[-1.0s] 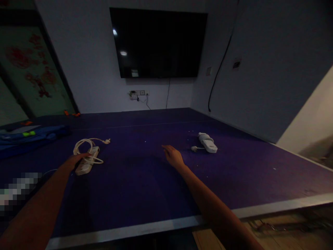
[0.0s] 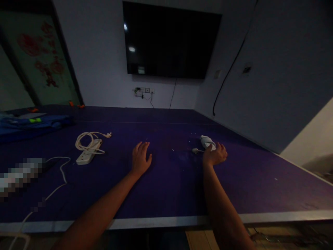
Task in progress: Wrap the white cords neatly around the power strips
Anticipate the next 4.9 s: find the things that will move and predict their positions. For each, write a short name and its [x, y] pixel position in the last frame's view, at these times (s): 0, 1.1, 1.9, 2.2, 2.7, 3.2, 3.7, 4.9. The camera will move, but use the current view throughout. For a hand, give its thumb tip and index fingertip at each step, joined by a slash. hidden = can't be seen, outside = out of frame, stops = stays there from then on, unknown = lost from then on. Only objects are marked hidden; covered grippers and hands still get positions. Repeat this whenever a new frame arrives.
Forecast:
white power strip with blue sockets: [208, 144] [208, 142] [163, 135] [150, 147] [142, 145] [141, 150] [144, 154] [145, 156]
left hand: [151, 153]/[150, 142] [146, 152]/[148, 148] [154, 157]/[152, 147] [157, 161]/[154, 145] [147, 151]/[145, 144] [138, 145]/[145, 147] [143, 148]/[146, 149] [143, 145]/[148, 150]
right hand: [212, 146]/[217, 142] [202, 145]/[210, 141] [161, 141]/[174, 127] [153, 154]/[148, 145] [149, 160]/[148, 146] [153, 152]/[154, 140] [167, 149]/[161, 146] [170, 151]/[166, 150]

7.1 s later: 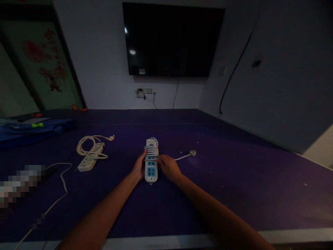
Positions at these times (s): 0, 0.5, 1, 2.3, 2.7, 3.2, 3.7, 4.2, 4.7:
right hand: [156, 160]/[155, 161] [161, 157]/[156, 156] [155, 162]/[163, 165] [153, 164]/[159, 167] stops

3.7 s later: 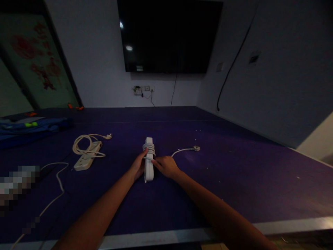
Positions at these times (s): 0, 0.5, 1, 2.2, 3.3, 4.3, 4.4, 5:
right hand: [151, 162]/[156, 166] [151, 161]/[156, 166] [151, 161]/[156, 166] [151, 161]/[156, 166] [156, 157]/[155, 157] [155, 156]/[159, 165] stops

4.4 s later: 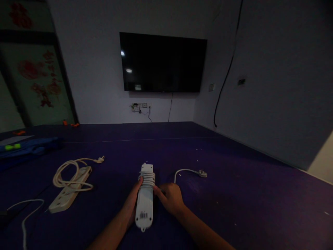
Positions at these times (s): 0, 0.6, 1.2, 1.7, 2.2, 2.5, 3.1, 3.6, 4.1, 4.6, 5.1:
white power strip with blue sockets: [146, 194] [146, 195] [146, 195] [146, 196] [146, 195] [146, 192] [146, 192] [150, 196] [150, 196] [150, 197] [154, 199]
left hand: [144, 177]/[152, 186] [144, 178]/[151, 187] [145, 178]/[151, 183] [145, 179]/[151, 185] [140, 180]/[149, 181] [141, 180]/[147, 182] [143, 178]/[150, 186] [146, 181]/[153, 185] [147, 180]/[153, 184] [143, 178]/[152, 182] [149, 182]/[154, 184]
right hand: [153, 187]/[158, 198] [153, 187]/[156, 198] [153, 188]/[157, 198] [152, 189]/[158, 199] [152, 188]/[160, 199] [154, 186]/[161, 199] [156, 185]/[157, 193] [155, 188]/[162, 197] [159, 191]/[168, 199] [164, 189]/[153, 182] [158, 193]/[168, 199]

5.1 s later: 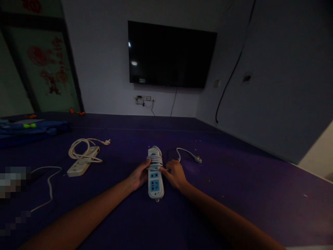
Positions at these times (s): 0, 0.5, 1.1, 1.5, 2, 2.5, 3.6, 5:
right hand: [159, 168]/[166, 175] [160, 167]/[163, 176] [158, 169]/[163, 176] [158, 169]/[163, 176] [161, 164]/[164, 172] [159, 166]/[162, 173] [163, 165]/[160, 163] [161, 167]/[167, 174]

